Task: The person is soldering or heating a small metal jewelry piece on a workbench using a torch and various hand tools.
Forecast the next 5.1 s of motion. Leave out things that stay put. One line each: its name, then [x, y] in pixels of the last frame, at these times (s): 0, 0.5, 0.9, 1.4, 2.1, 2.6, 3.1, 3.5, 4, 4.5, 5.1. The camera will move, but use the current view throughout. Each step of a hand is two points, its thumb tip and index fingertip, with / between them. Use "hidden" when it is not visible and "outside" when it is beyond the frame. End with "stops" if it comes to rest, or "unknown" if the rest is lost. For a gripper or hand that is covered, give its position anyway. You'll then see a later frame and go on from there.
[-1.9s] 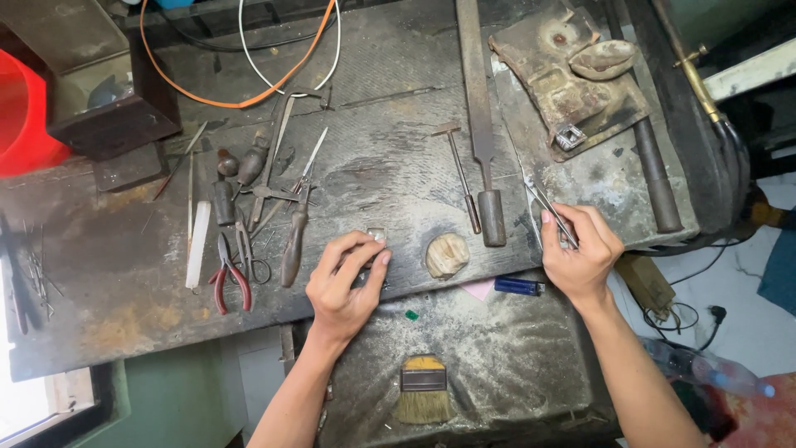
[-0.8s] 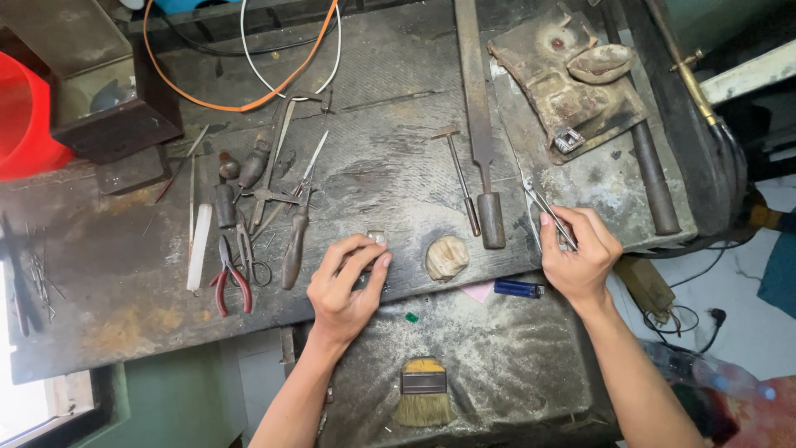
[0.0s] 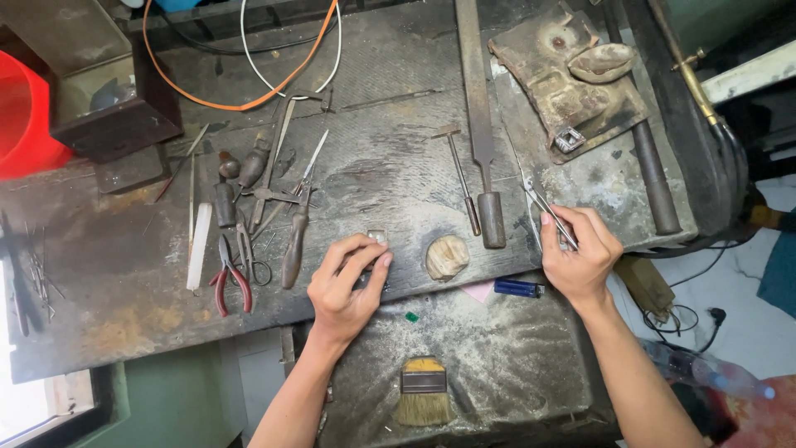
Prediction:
metal tweezers: [553, 218] [553, 217] [552, 217] [554, 217] [553, 218] [554, 217] [554, 218] [554, 218] [593, 188] [584, 176] [484, 258]
silver ring with square setting: [568, 141] [568, 141] [568, 141] [568, 141] [568, 141] [568, 141] [568, 141] [568, 141] [568, 141] [567, 140] [447, 230]
left hand: [383, 251]/[384, 248] [383, 250]/[384, 249] [385, 251]/[385, 249] [386, 251]/[386, 250] [388, 251]/[387, 251] [387, 252]/[388, 250] [388, 251]/[387, 251] [388, 251]/[387, 251] [387, 252]/[387, 252] [384, 251]/[385, 251] [367, 247]/[364, 241]
right hand: [547, 208]/[548, 208] [547, 209]/[548, 208] [547, 210]/[548, 208] [547, 209]/[549, 207] [548, 209]/[550, 208] [548, 209]/[549, 207] [548, 209]/[548, 208] [550, 209]/[551, 207] [596, 186]/[597, 186] [589, 176]/[594, 183] [493, 262]/[491, 264]

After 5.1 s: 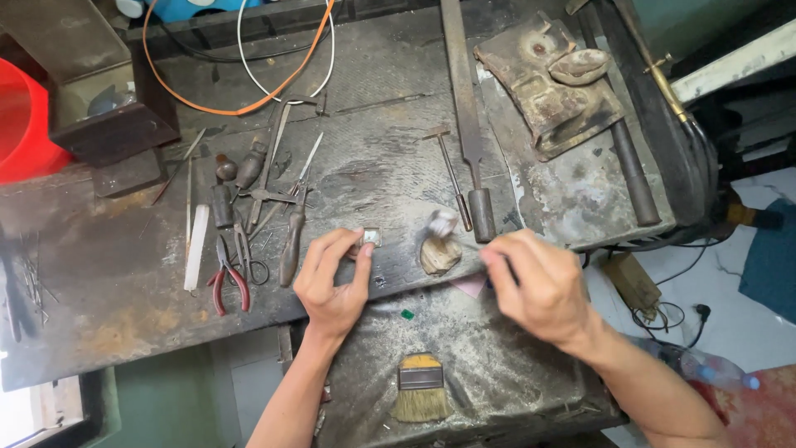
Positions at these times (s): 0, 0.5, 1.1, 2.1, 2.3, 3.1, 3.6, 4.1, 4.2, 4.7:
metal tweezers: [478, 250] [408, 289] [505, 196] stops
silver ring with square setting: [442, 224] [393, 274] [390, 266] [389, 255] [390, 254] [391, 243] [381, 240] [397, 236] [413, 239] [442, 275]
left hand: [365, 240]/[362, 234] [356, 236]/[350, 231] [416, 281]/[393, 250] [405, 264]/[396, 265] [401, 259]/[397, 259] [389, 250]/[395, 247] [383, 249]/[379, 253] [401, 248]/[397, 252] [415, 251]/[412, 253] [443, 287]/[417, 238]
right hand: [486, 253]/[484, 255] [416, 294]/[419, 290] [505, 196]/[510, 196] [506, 199]/[510, 202] [506, 200]/[510, 202] [506, 200]/[510, 202] [506, 200]/[510, 202] [472, 229]/[473, 226] [449, 250]/[454, 241] [447, 280]/[457, 266]

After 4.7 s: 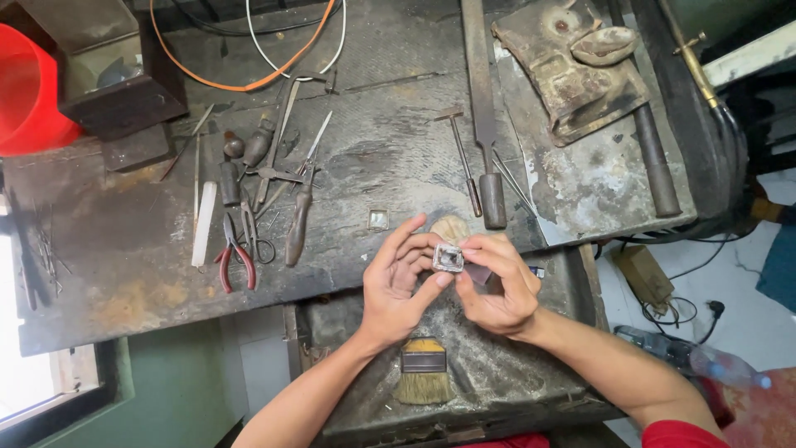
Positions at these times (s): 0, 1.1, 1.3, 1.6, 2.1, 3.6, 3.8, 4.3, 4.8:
silver ring with square setting: [449, 259] [441, 250] [443, 249] [441, 247] [443, 246] [440, 250] [439, 253] [428, 251] [393, 222]
left hand: [450, 272]/[425, 220] [444, 261]/[433, 235] [441, 258]/[431, 226] [436, 254]/[435, 231] [450, 267]/[441, 227] [435, 265]/[434, 231] [441, 269]/[438, 235] [421, 250]/[424, 230] [399, 237]/[388, 229]
right hand: [454, 264]/[466, 250] [449, 260]/[455, 235] [449, 259]/[454, 238] [449, 259]/[456, 243] [446, 255]/[463, 232] [442, 259]/[450, 236] [446, 258]/[450, 241] [453, 256]/[456, 244] [427, 300]/[421, 299]

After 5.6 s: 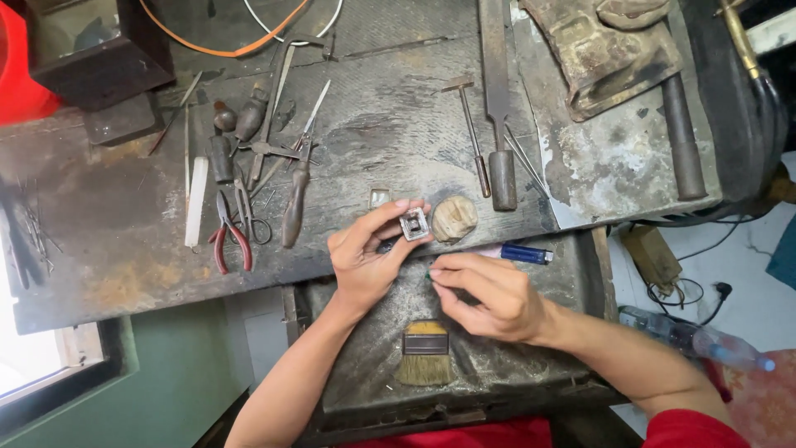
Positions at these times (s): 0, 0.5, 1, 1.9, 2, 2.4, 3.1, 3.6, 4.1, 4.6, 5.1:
silver ring with square setting: [414, 224] [442, 241] [445, 245] [441, 245] [441, 245] [441, 245] [438, 239] stops
green gemstone: hidden [454, 247] [447, 244] [444, 244] [444, 244] [444, 244] [440, 239] [437, 239] [438, 236] [443, 238] [442, 241]
left hand: [428, 234]/[409, 207] [446, 247]/[435, 212] [444, 249]/[433, 212] [445, 249]/[431, 211] [444, 249]/[430, 211] [443, 248]/[431, 211] [439, 246]/[423, 207] [441, 248]/[421, 206] [443, 248]/[423, 205] [438, 239]/[429, 200] [437, 240]/[429, 199]
right hand: [435, 286]/[434, 283] [449, 250]/[453, 235] [440, 257]/[446, 228] [442, 253]/[443, 232] [441, 253]/[443, 233] [443, 250]/[443, 233] [444, 247]/[447, 238] [446, 248]/[445, 239] [446, 246]/[443, 238] [443, 242]/[442, 228] [446, 242]/[443, 237]

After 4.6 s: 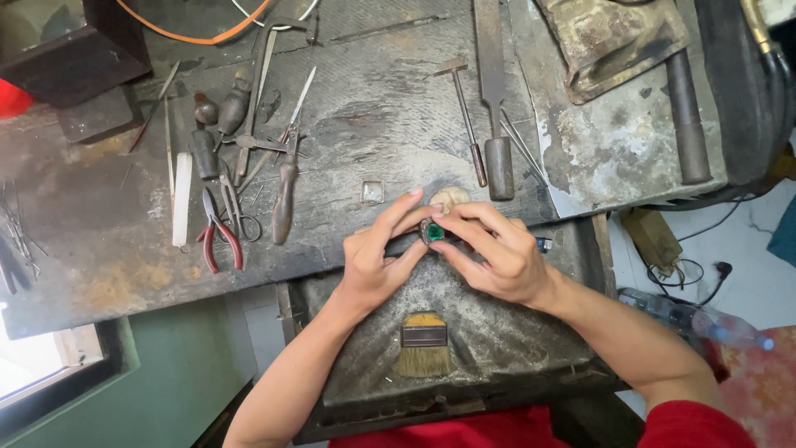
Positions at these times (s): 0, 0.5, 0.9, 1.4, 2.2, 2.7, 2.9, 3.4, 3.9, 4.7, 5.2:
silver ring with square setting: [432, 231] [429, 234] [408, 212] [401, 210] [405, 235] [437, 276] [467, 315] [459, 328] [455, 268] [448, 266] [440, 266]
green gemstone: [435, 231] [434, 236] hidden hidden [429, 295] [429, 295] [429, 295] [429, 295] [429, 295] [429, 295] hidden
left hand: [431, 232]/[420, 192] [429, 232]/[420, 191] [415, 216]/[389, 175] [411, 217]/[384, 181] [431, 248]/[412, 224] [464, 270]/[472, 259] [490, 312]/[497, 290] [486, 327]/[483, 292] [436, 273]/[449, 220] [427, 237]/[413, 213] [478, 285]/[463, 226]
right hand: [436, 236]/[434, 221] [439, 235]/[436, 231] [432, 256]/[429, 256] [452, 300]/[442, 296] [443, 263]/[443, 255] [511, 306]/[507, 252] [523, 339]/[513, 287] [491, 363]/[478, 319] [460, 319]/[466, 272] [441, 267]/[457, 263] [435, 267]/[446, 261]

